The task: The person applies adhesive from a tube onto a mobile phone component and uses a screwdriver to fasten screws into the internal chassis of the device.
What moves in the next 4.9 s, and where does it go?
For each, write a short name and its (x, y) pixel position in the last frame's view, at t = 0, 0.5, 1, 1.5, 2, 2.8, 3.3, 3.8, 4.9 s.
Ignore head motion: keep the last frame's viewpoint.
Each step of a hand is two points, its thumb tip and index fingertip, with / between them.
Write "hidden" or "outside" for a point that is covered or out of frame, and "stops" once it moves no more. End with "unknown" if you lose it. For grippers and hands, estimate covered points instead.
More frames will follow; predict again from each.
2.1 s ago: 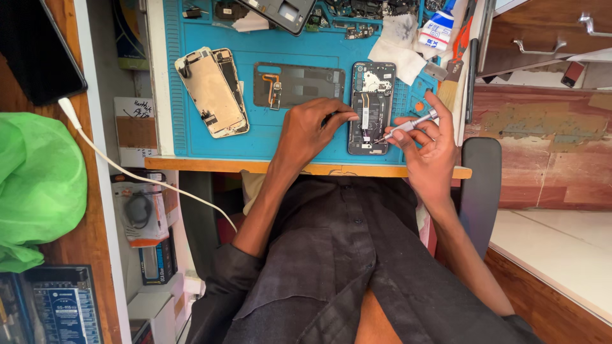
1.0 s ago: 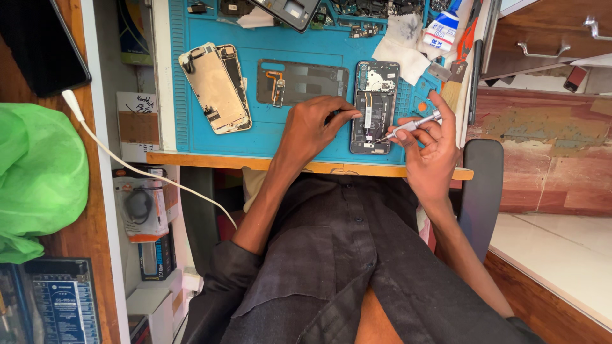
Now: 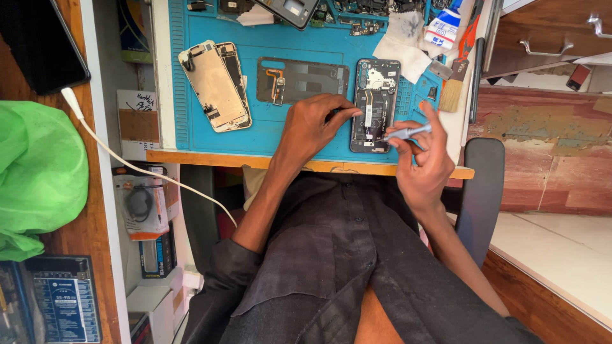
silver precision screwdriver: (405, 133) (386, 143) (388, 143) (388, 141) (388, 139) (388, 140) (388, 139) (409, 118) (394, 105)
right hand: (395, 137)/(425, 105) (395, 145)/(388, 129) (398, 147)/(387, 134) (397, 142)/(393, 124) (397, 138)/(393, 119) (395, 137)/(389, 117) (381, 144)/(392, 121) (398, 122)/(449, 87) (384, 109)/(434, 77)

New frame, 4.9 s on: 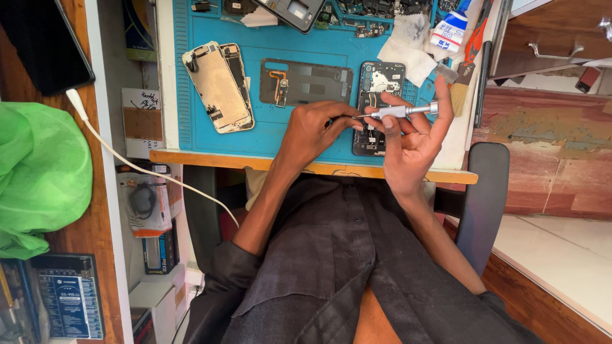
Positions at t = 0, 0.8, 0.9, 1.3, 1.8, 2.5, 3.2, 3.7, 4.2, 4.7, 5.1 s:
silver precision screwdriver: (398, 112) (418, 120) (418, 129) (411, 140) (408, 142) (407, 143) (403, 144) (392, 151) stops
right hand: (388, 116)/(438, 85) (408, 125)/(461, 95) (406, 133)/(454, 101) (400, 145)/(434, 107) (400, 145)/(427, 110) (401, 147)/(427, 112) (398, 148)/(422, 116) (392, 155)/(399, 134) (400, 152)/(397, 137) (401, 153)/(397, 138) (394, 152)/(395, 134)

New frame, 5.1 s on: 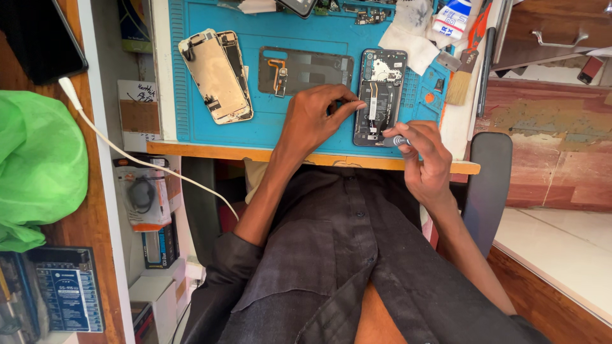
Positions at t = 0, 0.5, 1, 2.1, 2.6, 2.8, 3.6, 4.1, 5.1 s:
silver precision screwdriver: (394, 141) (395, 139) (393, 141) (390, 85) (390, 80) (391, 81) (393, 80) (397, 83) (404, 126)
left hand: (363, 106)/(357, 101) (358, 105)/(355, 100) (359, 104)/(356, 99) (332, 74)/(336, 75) (355, 97)/(351, 91) (353, 98)/(350, 91) (353, 97)/(351, 90) (358, 96)/(354, 89) (353, 89)/(346, 89)
right hand: (397, 142)/(398, 124) (399, 143)/(403, 124) (398, 137)/(397, 121) (390, 85)/(425, 51) (390, 82)/(430, 47) (391, 82)/(431, 47) (394, 82)/(436, 49) (398, 85)/(440, 52) (400, 128)/(431, 90)

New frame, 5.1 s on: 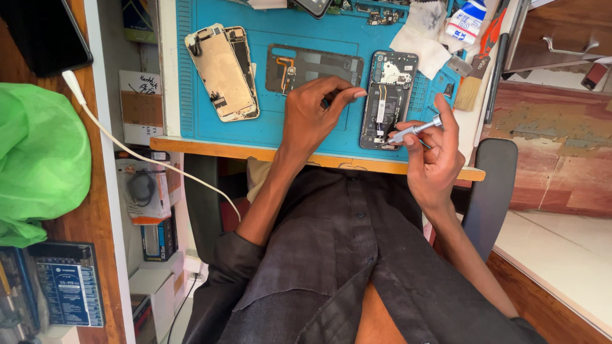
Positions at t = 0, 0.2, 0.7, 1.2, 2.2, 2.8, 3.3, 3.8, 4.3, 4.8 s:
silver precision screwdriver: (411, 131) (411, 132) (410, 130) (407, 131) (386, 152) (391, 145) (385, 146) (385, 146) (386, 144) (414, 116)
left hand: (362, 92)/(355, 91) (362, 90)/(354, 93) (362, 91)/(353, 93) (363, 90)/(353, 94) (363, 89)/(355, 92) (362, 89)/(352, 93) (363, 88)/(353, 90) (361, 88)/(351, 91) (362, 92)/(354, 92) (368, 105)/(366, 99)
right hand: (407, 133)/(440, 96) (407, 133)/(440, 96) (405, 133)/(437, 97) (404, 133)/(435, 97) (379, 155)/(371, 151) (395, 152)/(394, 136) (375, 161)/(381, 135) (393, 145)/(382, 131) (400, 140)/(385, 126) (406, 120)/(444, 84)

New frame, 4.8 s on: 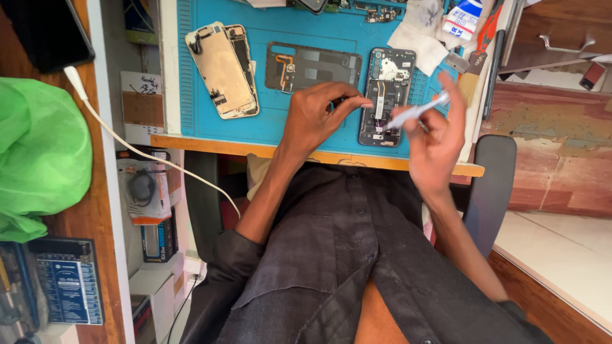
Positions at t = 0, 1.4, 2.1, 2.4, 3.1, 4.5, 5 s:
silver precision screwdriver: (413, 113) (425, 96) (392, 127) (389, 128) (374, 147) (373, 141) (373, 140)
right hand: (405, 117)/(442, 80) (420, 99)/(467, 70) (386, 130)/(412, 96) (384, 132)/(406, 99) (388, 151)/(365, 146) (389, 142)/(375, 132) (390, 142)/(374, 135)

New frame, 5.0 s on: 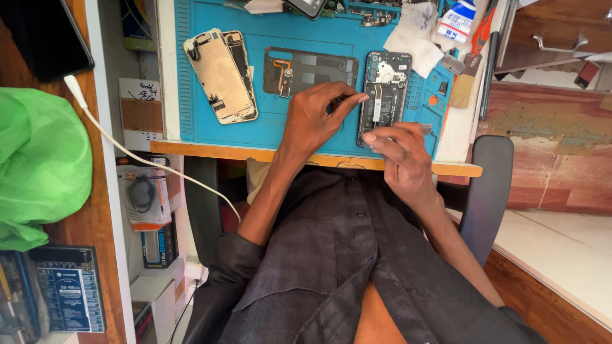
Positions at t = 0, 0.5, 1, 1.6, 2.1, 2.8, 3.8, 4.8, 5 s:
silver precision screwdriver: (371, 142) (372, 145) (372, 144) (377, 138) (415, 101) (397, 105) (429, 128) (394, 118) (394, 118)
left hand: (363, 99)/(356, 96) (365, 99)/(357, 97) (364, 99)/(356, 97) (363, 100)/(355, 98) (362, 105)/(357, 100) (369, 109)/(366, 104) (369, 124)/(361, 112) (365, 121)/(361, 109) (366, 119)/(360, 110)
right hand: (388, 145)/(371, 137) (384, 143)/(370, 136) (389, 143)/(375, 130) (378, 138)/(385, 117) (410, 104)/(459, 78) (390, 107)/(438, 83) (422, 128)/(461, 101) (382, 123)/(415, 85) (381, 123)/(415, 85)

